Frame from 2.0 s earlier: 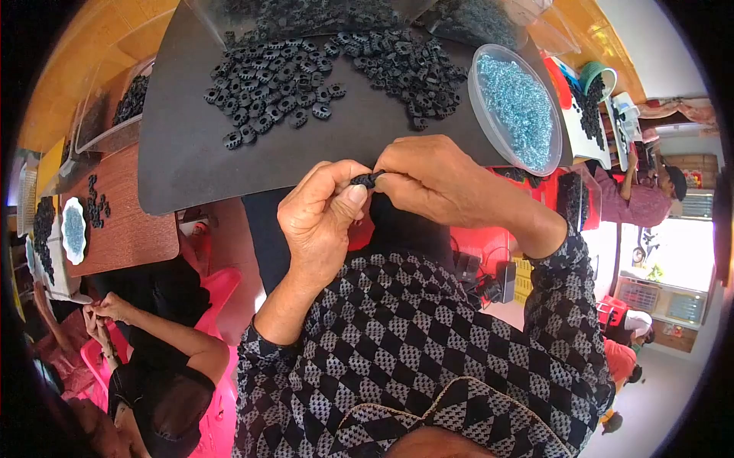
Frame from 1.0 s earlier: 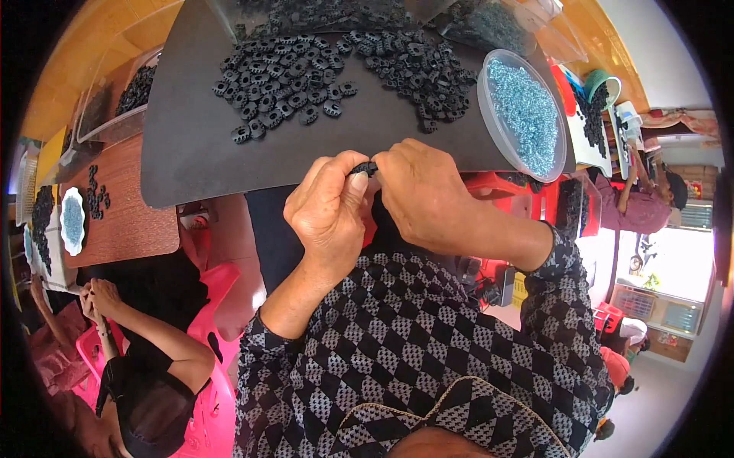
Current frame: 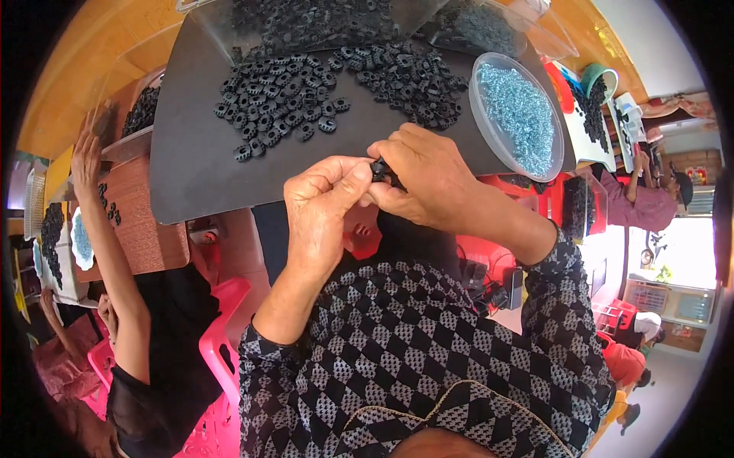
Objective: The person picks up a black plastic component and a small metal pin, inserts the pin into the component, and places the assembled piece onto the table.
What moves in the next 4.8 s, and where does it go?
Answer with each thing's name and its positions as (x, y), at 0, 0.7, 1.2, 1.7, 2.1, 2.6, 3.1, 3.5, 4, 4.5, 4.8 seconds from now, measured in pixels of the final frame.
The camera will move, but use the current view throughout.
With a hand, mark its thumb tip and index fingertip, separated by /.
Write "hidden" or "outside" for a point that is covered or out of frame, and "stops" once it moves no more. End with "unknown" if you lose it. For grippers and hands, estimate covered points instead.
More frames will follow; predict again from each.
black ribbed oval plastic shell: (377, 169) (371, 178) (381, 178) (521, 57) hidden hidden hidden hidden hidden hidden hidden
small black plastic plunger: (385, 169) (376, 180) (388, 180) (523, 56) hidden hidden hidden hidden hidden hidden hidden
black ribbed oval plastic shell: hidden hidden hidden hidden hidden hidden (387, 144) (390, 152) (379, 164) stops
left hand: (360, 168)/(368, 169) (359, 174)/(364, 176) (364, 174)/(374, 176) (394, 157)/(409, 134) (398, 157)/(400, 140) (374, 153)/(391, 133) (379, 140)/(384, 126) (387, 159)/(381, 141) (379, 168)/(379, 157) stops
right hand: (378, 183)/(379, 150) (373, 189)/(385, 175) (382, 189)/(394, 171) (513, 72)/(513, 46) outside outside (422, 146)/(422, 126) (405, 157)/(409, 144) (487, 140)/(485, 127) (487, 121)/(490, 121) (490, 121)/(490, 119)

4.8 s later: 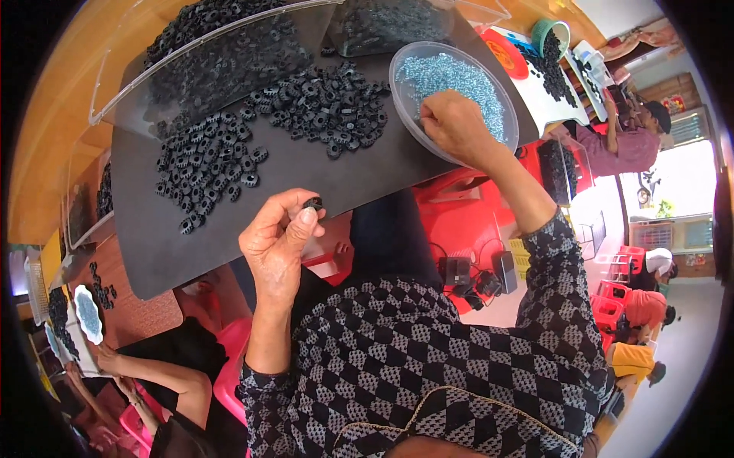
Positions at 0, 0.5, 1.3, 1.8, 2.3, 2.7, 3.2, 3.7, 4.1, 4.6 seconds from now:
black ribbed oval plastic shell: (312, 205) (312, 201) (317, 208) (317, 207) (303, 202) (301, 201) (288, 189) (285, 197) (286, 204) (297, 205)
small bluish metal spring pin: hidden (393, 136) (325, 204) (326, 206) (311, 199) (307, 198) (292, 187) (286, 194) (288, 202) hidden
left hand: (312, 208)/(310, 194) (310, 205)/(309, 191) (318, 214)/(320, 199) (315, 215)/(316, 199) (304, 208)/(302, 194) (299, 205)/(297, 191) (289, 196)/(288, 180) (286, 203)/(280, 186) (282, 212)/(279, 192) (296, 214)/(294, 196)
right hand: (429, 117)/(429, 115) (409, 139)/(409, 131) (331, 207)/(333, 198) (351, 189)/(353, 186) (326, 137)/(326, 136) (309, 131)/(311, 129) (325, 191)/(326, 181) (303, 212)/(308, 191) (319, 207)/(315, 192) (316, 202)/(311, 191)

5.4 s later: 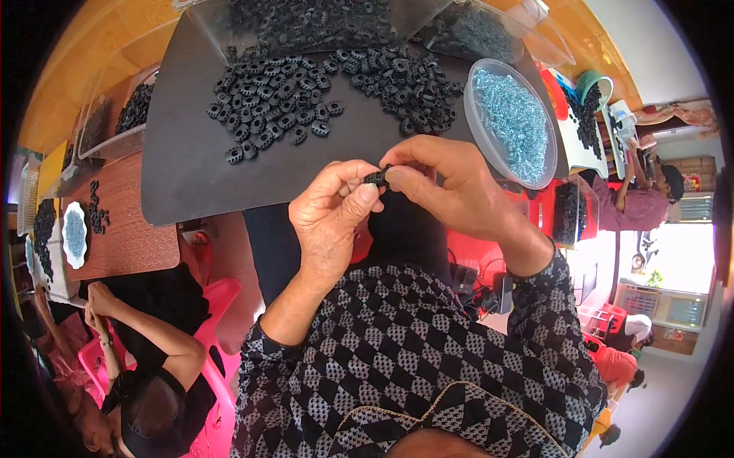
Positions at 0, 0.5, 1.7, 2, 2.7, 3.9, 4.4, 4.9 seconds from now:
black ribbed oval plastic shell: (374, 179) (377, 186) (367, 197) (363, 200) (357, 176) (386, 179) (507, 15) hidden
small black plastic plunger: (387, 172) (389, 182) (379, 195) (373, 196) (366, 173) (393, 182) (511, 15) hidden
left hand: (376, 189)/(371, 170) (376, 191)/(378, 175) (372, 195)/(367, 185) (364, 198)/(359, 190) (357, 182)/(351, 169) (372, 179)/(379, 182) (323, 126)/(334, 94) (349, 99)/(360, 80)
right hand: (396, 174)/(392, 166) (396, 191)/(412, 186) (387, 217)/(396, 204) (381, 219)/(392, 206) (370, 198)/(380, 185) (394, 187)/(394, 168) (505, 28)/(505, 13) outside

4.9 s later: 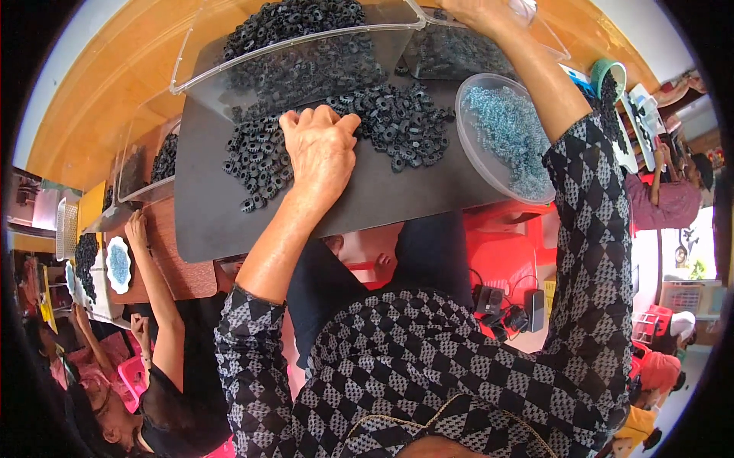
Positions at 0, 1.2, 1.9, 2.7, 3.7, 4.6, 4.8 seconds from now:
black ribbed oval plastic shell: hidden (358, 151) (348, 191) (359, 198) (353, 205) stops
left hand: (347, 138)/(353, 119) (354, 159)/(354, 134) (352, 195)/(352, 178) (358, 205)/(357, 192) (354, 208)/(352, 196) stops
right hand: outside (395, 156)/(396, 148) (394, 156)/(387, 146) (382, 162)/(378, 154) (486, 144)/(482, 135) (480, 134)/(485, 132) (483, 127)/(487, 126)

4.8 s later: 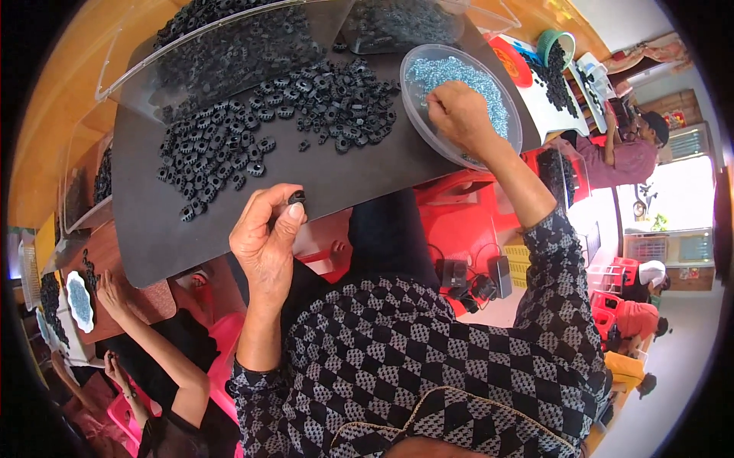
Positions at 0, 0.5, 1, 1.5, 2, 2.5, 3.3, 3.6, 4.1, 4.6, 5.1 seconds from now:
black ribbed oval plastic shell: (296, 199) (297, 197) (297, 198) (297, 198) (306, 194) (306, 194) (289, 199) (280, 189) (284, 190) (303, 202) (314, 209)
small bluish metal spring pin: hidden hidden hidden hidden (326, 174) (310, 188) (292, 194) (283, 186) (285, 185) (307, 198) hidden
small black plastic plunger: (304, 145) (304, 145) (304, 145) (304, 145) (304, 145) (304, 145) (305, 159) (305, 165) (303, 191) (320, 200) (323, 205)
left hand: (299, 206)/(295, 191) (301, 204)/(297, 190) (299, 205)/(295, 192) (299, 203)/(295, 190) (306, 202)/(302, 187) (310, 203)/(306, 186) (289, 205)/(287, 189) (282, 195)/(278, 179) (287, 197)/(279, 182) (304, 208)/(304, 194) (316, 214)/(318, 201)
right hand: (431, 103)/(435, 102) (425, 109)/(429, 106) (425, 106)/(425, 100) (429, 97)/(433, 97) (345, 167)/(336, 162) (330, 191)/(310, 178) (323, 147)/(313, 137) (318, 168)/(312, 154) (312, 198)/(312, 176) (328, 198)/(331, 185) (330, 208)/(342, 205)

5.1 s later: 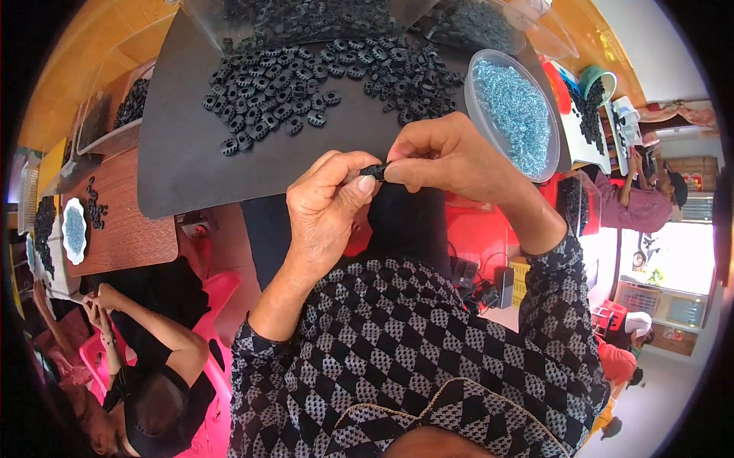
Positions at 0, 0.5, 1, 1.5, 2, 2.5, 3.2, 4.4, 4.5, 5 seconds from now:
left hand: (372, 178)/(377, 165) (374, 180)/(376, 166) (373, 180)/(373, 169) (376, 186)/(374, 173) (373, 187)/(370, 174) (372, 174)/(372, 164) (358, 160)/(367, 156) (331, 107)/(341, 83) (307, 100)/(314, 78) (331, 85)/(340, 70)
right hand: (395, 173)/(401, 174) (396, 169)/(398, 167) (391, 167)/(393, 171) (394, 184)/(405, 183) (390, 199)/(397, 186) (384, 191)/(400, 179) (375, 180)/(393, 170) outside outside outside

